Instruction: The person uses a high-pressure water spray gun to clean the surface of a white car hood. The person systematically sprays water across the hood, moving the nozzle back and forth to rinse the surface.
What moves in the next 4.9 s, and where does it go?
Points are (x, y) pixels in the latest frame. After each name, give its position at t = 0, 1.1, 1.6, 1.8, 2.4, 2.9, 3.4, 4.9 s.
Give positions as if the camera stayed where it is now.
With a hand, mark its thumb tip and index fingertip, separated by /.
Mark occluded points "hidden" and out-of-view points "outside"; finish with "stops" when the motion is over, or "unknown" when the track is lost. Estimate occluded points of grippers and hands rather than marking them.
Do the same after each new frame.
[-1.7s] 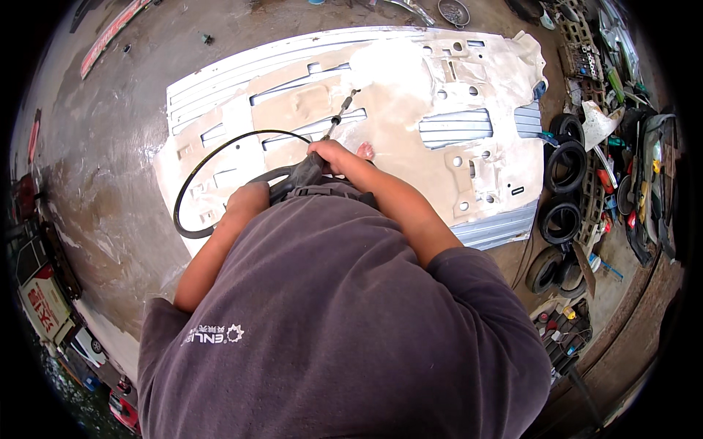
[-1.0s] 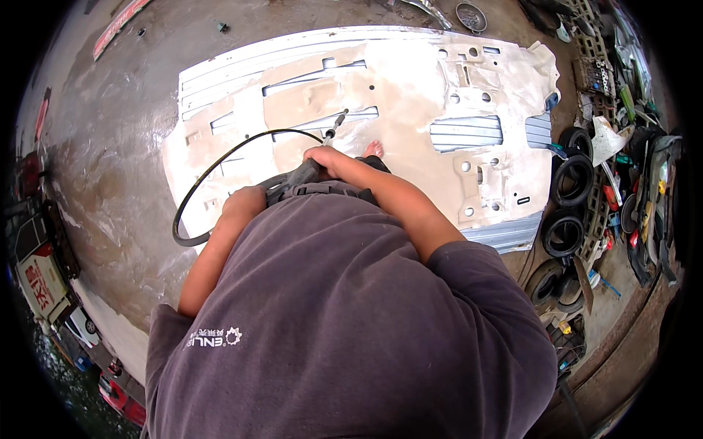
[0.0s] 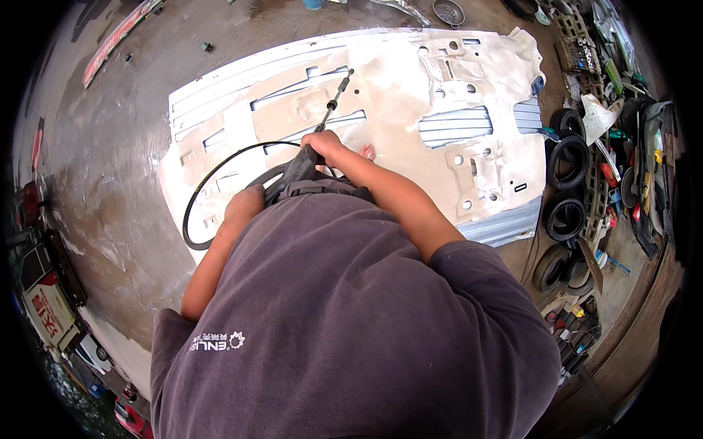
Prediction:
black pressure washer spray gun: (308, 155) (320, 153) (342, 142) (352, 142) (377, 128) (383, 100) (394, 114) (415, 69)
black pressure hose: (214, 170) (226, 159) (262, 144) (278, 140) (301, 124) (546, 300) (523, 333) (502, 339)
left hand: (263, 200)/(260, 198) (272, 188)/(267, 185) (297, 179)/(291, 176) (310, 177)/(304, 175) (327, 156)/(319, 155) (332, 138)/(319, 134) (334, 145)/(318, 135) (359, 105)/(355, 101)
right hand: (303, 142)/(306, 145) (315, 143)/(319, 146) (337, 133)/(341, 136) (348, 133)/(353, 136) (382, 116)/(385, 131) (442, 198)/(443, 202) (395, 209)/(397, 214) (388, 223)/(389, 224)

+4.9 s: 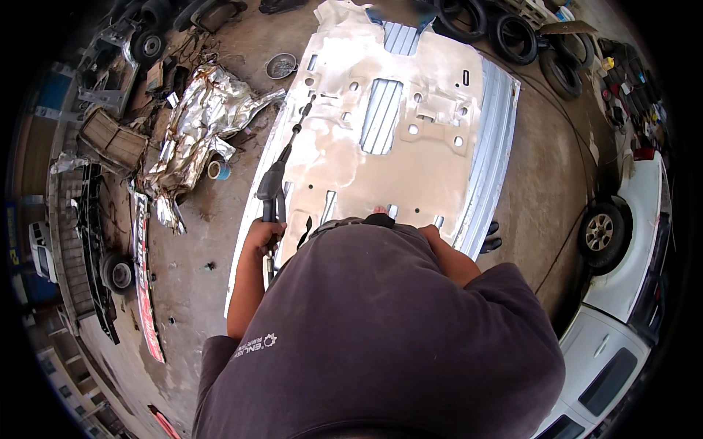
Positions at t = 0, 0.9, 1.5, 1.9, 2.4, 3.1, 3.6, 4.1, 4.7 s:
black pressure washer spray gun: (278, 170) (291, 199) (271, 204) (274, 203) (278, 199) (301, 210) (302, 203) (300, 198) (305, 207)
black pressure hose: (584, 187) (581, 179) (569, 231) (570, 229) (571, 222) (563, 233) (562, 237) (562, 249) (562, 237)
left hand: (284, 227)/(281, 227) (290, 255)/(284, 256) (282, 255)/(278, 258) (289, 254)/(283, 257) (291, 253)/(283, 254) (295, 255)/(290, 253) (293, 248)/(287, 249) (293, 244)/(287, 245) (295, 250)/(288, 251)

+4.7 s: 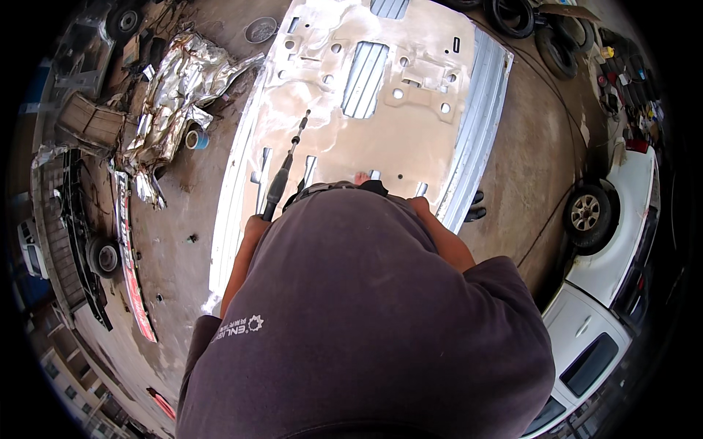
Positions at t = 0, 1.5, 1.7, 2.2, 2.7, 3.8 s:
black pressure washer spray gun: (282, 176) (314, 155) (293, 149) (315, 152) (267, 185) (264, 184)
black pressure hose: (551, 217) (484, 300) (482, 300) (483, 288) (534, 248) (544, 221)
left hand: (272, 221)/(266, 222) (356, 141)/(345, 138) (370, 139)/(359, 135) (342, 150)/(332, 147) (266, 224)/(258, 226) (267, 237)/(262, 240)
right hand: (406, 206)/(408, 207) (407, 211)/(405, 210) (407, 219)/(406, 216) (395, 234)/(395, 233) (405, 208)/(407, 207) (408, 197)/(411, 204)

